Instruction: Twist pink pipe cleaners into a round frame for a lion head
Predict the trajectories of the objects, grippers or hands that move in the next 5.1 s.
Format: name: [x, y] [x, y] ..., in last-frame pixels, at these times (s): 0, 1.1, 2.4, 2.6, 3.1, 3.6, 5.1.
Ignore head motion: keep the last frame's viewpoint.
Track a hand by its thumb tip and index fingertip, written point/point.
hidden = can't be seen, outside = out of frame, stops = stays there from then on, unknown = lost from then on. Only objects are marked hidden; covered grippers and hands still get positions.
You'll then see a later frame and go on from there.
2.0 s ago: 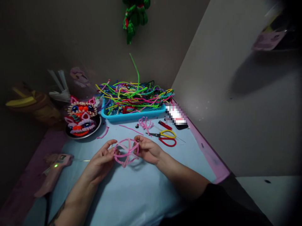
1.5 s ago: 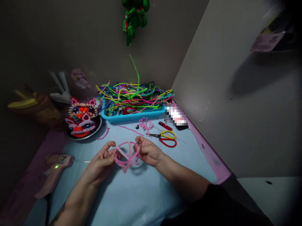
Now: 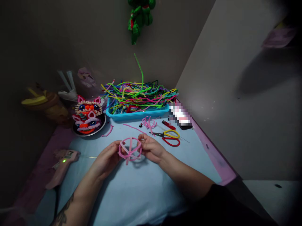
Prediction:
round pink pipe cleaner frame: [130, 150] [130, 164] [131, 167] [130, 160] [130, 150] [129, 151] [131, 153]
left hand: [120, 145]/[125, 145] [126, 154]/[122, 159] [129, 152]/[125, 161] [127, 147]/[126, 154] [122, 143]/[128, 142] [124, 147]/[124, 141] [121, 153]/[121, 145]
right hand: [139, 146]/[139, 139] [133, 148]/[134, 150] [133, 154]/[134, 155] [134, 144]/[133, 150] [137, 144]/[136, 139] [137, 145]/[133, 142] [139, 146]/[135, 139]

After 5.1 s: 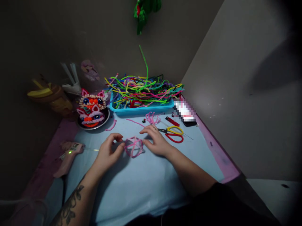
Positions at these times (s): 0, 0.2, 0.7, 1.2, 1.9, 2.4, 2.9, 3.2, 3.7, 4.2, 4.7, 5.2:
round pink pipe cleaner frame: [134, 147] [135, 148] [133, 140] [134, 138] [107, 126] [83, 123] [81, 125] [77, 124] [112, 130] [115, 131] stops
short pink pipe cleaner piece: [113, 127] [113, 127] [113, 127] [113, 127] [113, 127] [113, 127] [109, 128] [108, 129] [118, 136] [117, 138] [117, 135] [119, 136]
left hand: [125, 146]/[124, 139] [130, 147]/[128, 142] [129, 143]/[123, 136] [128, 140]/[123, 136] [107, 133]/[98, 127] [77, 131]/[70, 131] [78, 132]/[71, 133] [77, 134]/[68, 134] [119, 140]/[119, 140] unknown
right hand: [142, 141]/[139, 134] [139, 142]/[138, 141] [138, 143]/[135, 142] [140, 139]/[138, 140] [167, 118]/[166, 116] [127, 124]/[124, 124] [114, 127]/[113, 127] [111, 127]/[110, 127] [123, 139]/[120, 140] [125, 139]/[122, 141] [122, 137]/[120, 137] [125, 135]/[123, 138]

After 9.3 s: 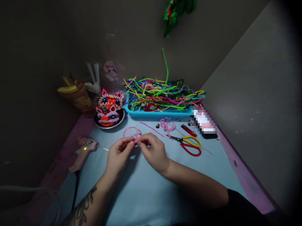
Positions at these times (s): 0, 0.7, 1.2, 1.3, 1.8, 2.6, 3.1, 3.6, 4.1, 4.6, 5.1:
left hand: [136, 142]/[134, 140] [137, 143]/[132, 141] [136, 142]/[131, 141] [135, 142]/[131, 141] [135, 142]/[129, 140] [134, 142]/[129, 139] [133, 140]/[127, 138] [131, 140]/[124, 135] [134, 141]/[129, 137] [127, 137]/[122, 133] [131, 139]/[126, 135]
right hand: [141, 141]/[139, 143] [139, 142]/[142, 141] [139, 143]/[140, 144] [140, 142]/[139, 143] [143, 139]/[138, 140] [141, 142]/[136, 143] [142, 142]/[137, 141] [139, 142]/[137, 144] [140, 141]/[142, 148] [137, 146]/[136, 141] [139, 144]/[134, 142]

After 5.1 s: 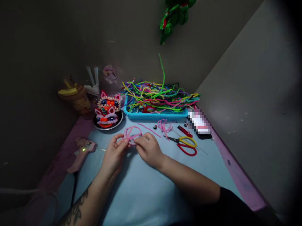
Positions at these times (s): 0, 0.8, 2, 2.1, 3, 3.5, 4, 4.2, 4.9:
left hand: [129, 140]/[124, 136] [129, 139]/[123, 137] [134, 145]/[127, 140] [132, 143]/[125, 139] [135, 147]/[133, 139] [135, 145]/[131, 135] [132, 145]/[128, 134] [132, 146]/[128, 135] [135, 143]/[135, 145]
right hand: [137, 145]/[132, 143] [136, 153]/[129, 154] [139, 145]/[133, 144] [140, 145]/[133, 142] [140, 140]/[139, 144] [142, 136]/[141, 130] [135, 144]/[136, 143] [135, 143]/[138, 145] [136, 141]/[137, 145]

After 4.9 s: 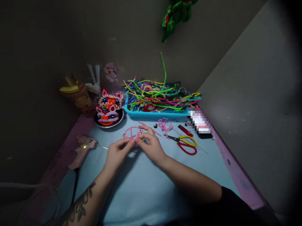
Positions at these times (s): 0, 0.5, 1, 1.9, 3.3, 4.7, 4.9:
left hand: [135, 141]/[135, 143] [138, 144]/[132, 141] [138, 144]/[132, 140] [133, 140]/[131, 142] [128, 136]/[128, 138] [134, 140]/[133, 143] [134, 140]/[134, 143]
right hand: [136, 139]/[137, 143] [136, 138]/[136, 141] [136, 139]/[136, 142] [141, 135]/[139, 134] [138, 140]/[136, 140] [136, 141]/[136, 144] [137, 141]/[135, 143]

